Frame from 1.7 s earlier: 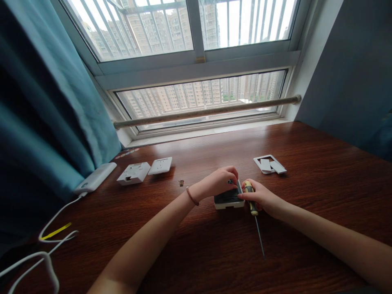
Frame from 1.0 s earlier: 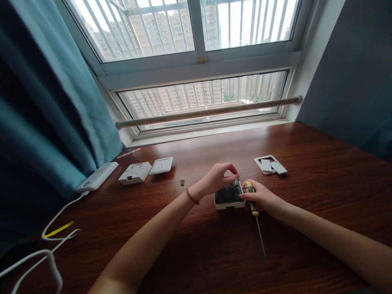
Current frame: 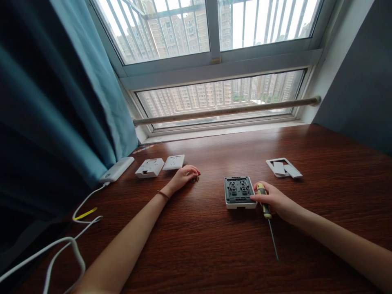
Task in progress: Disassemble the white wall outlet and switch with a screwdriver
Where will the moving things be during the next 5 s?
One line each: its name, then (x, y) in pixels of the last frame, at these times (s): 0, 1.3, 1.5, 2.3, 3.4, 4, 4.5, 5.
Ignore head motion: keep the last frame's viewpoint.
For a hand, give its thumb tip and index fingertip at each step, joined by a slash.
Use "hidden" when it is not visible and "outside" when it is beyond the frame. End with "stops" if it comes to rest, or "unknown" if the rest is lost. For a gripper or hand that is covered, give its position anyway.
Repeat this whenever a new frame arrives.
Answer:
yellow and black screwdriver: (267, 212) (267, 212) (270, 212) (279, 211) (287, 209) (274, 221) (281, 205) (280, 194)
dark gray switch mechanism: (239, 189) (239, 189) (239, 189) (239, 189) (238, 189) (238, 190) (251, 174) (254, 171)
white switch back box: (241, 203) (241, 203) (241, 203) (241, 203) (240, 202) (240, 205) (239, 195) (229, 190)
left hand: (198, 174)/(199, 176) (197, 176)/(198, 177) (196, 175)/(198, 176) (224, 196)/(218, 167) (231, 208)/(230, 177) (230, 209)/(228, 177) (232, 213)/(225, 174) (225, 205)/(221, 174)
right hand: (250, 196)/(255, 192) (250, 195)/(255, 190) (251, 192)/(255, 190) (258, 189)/(252, 183) (262, 190)/(252, 185) (251, 199)/(253, 194) (261, 181)/(262, 180) (264, 175)/(267, 176)

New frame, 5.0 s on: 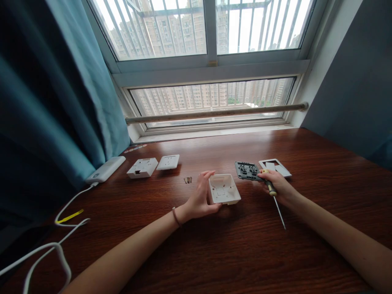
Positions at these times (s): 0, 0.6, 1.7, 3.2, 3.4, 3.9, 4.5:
yellow and black screwdriver: (272, 192) (270, 199) (278, 250) (275, 241) (274, 239) (277, 234) (284, 195)
dark gray switch mechanism: (248, 171) (243, 182) stops
white switch back box: (224, 189) (212, 181) (233, 200) (120, 195) (123, 194) (125, 194) (128, 192)
left hand: (220, 204)/(216, 173) (214, 191)/(200, 166) (238, 235)/(255, 230) (130, 201)/(102, 195) (130, 202)/(108, 194) (132, 201)/(107, 191) (148, 204)/(121, 185)
right hand: (257, 175)/(260, 176) (252, 183)/(255, 182) (241, 230)/(234, 218) (246, 202)/(241, 200) (246, 203)/(241, 201) (247, 198)/(241, 198) (257, 171)/(259, 175)

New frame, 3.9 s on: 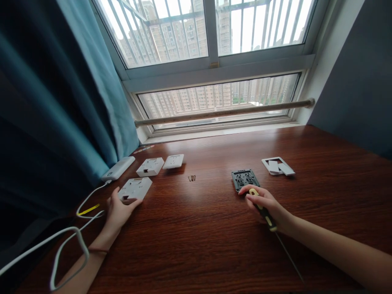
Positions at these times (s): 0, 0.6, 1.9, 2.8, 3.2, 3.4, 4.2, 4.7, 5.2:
yellow and black screwdriver: (272, 226) (281, 191) (271, 190) stops
white rocker cover: (274, 166) (274, 166) (274, 166) (274, 166) (274, 166) (274, 166) (268, 163) (242, 183) (241, 185)
left hand: (141, 197)/(120, 187) (155, 200)/(132, 181) (243, 194)/(238, 169) (245, 205)/(242, 173) (246, 202)/(242, 173) (246, 199)/(242, 173) (242, 197)/(240, 171) (235, 176)/(234, 174) (238, 181)/(236, 176)
right hand: (247, 195)/(242, 194) (257, 169)/(260, 172) (259, 180)/(257, 170) (258, 181)/(260, 177) (261, 172)/(264, 162) (270, 169)/(271, 155) (266, 170)/(268, 152) (243, 193)/(242, 170) (243, 196)/(240, 173)

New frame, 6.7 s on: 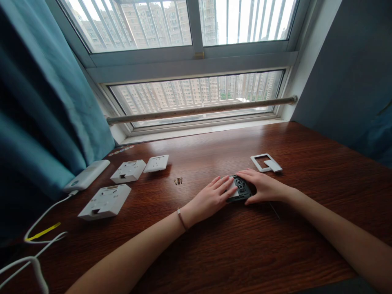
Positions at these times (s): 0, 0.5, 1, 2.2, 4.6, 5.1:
white rocker cover: (273, 165) (273, 165) (273, 165) hidden (242, 186) (242, 186)
right hand: (248, 206)/(234, 175) (247, 205)/(235, 175) (247, 209)/(234, 177) (269, 162)/(271, 159) (243, 180)/(239, 176) (244, 180)/(239, 176)

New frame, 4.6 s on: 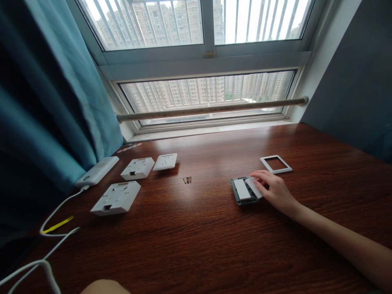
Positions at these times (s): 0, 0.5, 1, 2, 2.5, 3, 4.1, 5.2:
right hand: (256, 181)/(250, 177) (256, 181)/(251, 177) (258, 179)/(252, 174) (320, 216)/(303, 229) unknown

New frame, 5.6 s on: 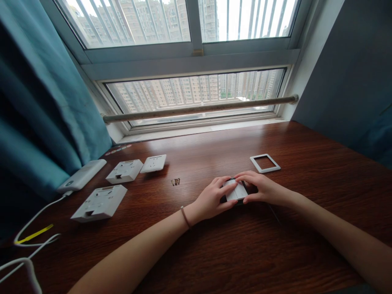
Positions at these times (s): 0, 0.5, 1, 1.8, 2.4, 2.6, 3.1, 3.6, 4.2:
white square switch frame: (265, 163) (265, 163) (265, 163) (265, 163) (264, 164) (261, 162) (239, 182) (237, 182) (237, 187)
left hand: (236, 203)/(240, 185) (237, 204)/(241, 185) (236, 204)/(238, 182) (238, 206)/(235, 179) (214, 172)/(215, 172) (215, 173)/(216, 172) (234, 204)/(227, 170) (223, 186)/(226, 171) (226, 200)/(226, 174)
right hand: (244, 204)/(235, 182) (241, 197)/(235, 180) (242, 197)/(232, 179) (253, 169)/(246, 162) (271, 161)/(270, 158) (269, 160)/(268, 155) (250, 177)/(245, 172) (247, 177)/(243, 178) (245, 178)/(242, 175)

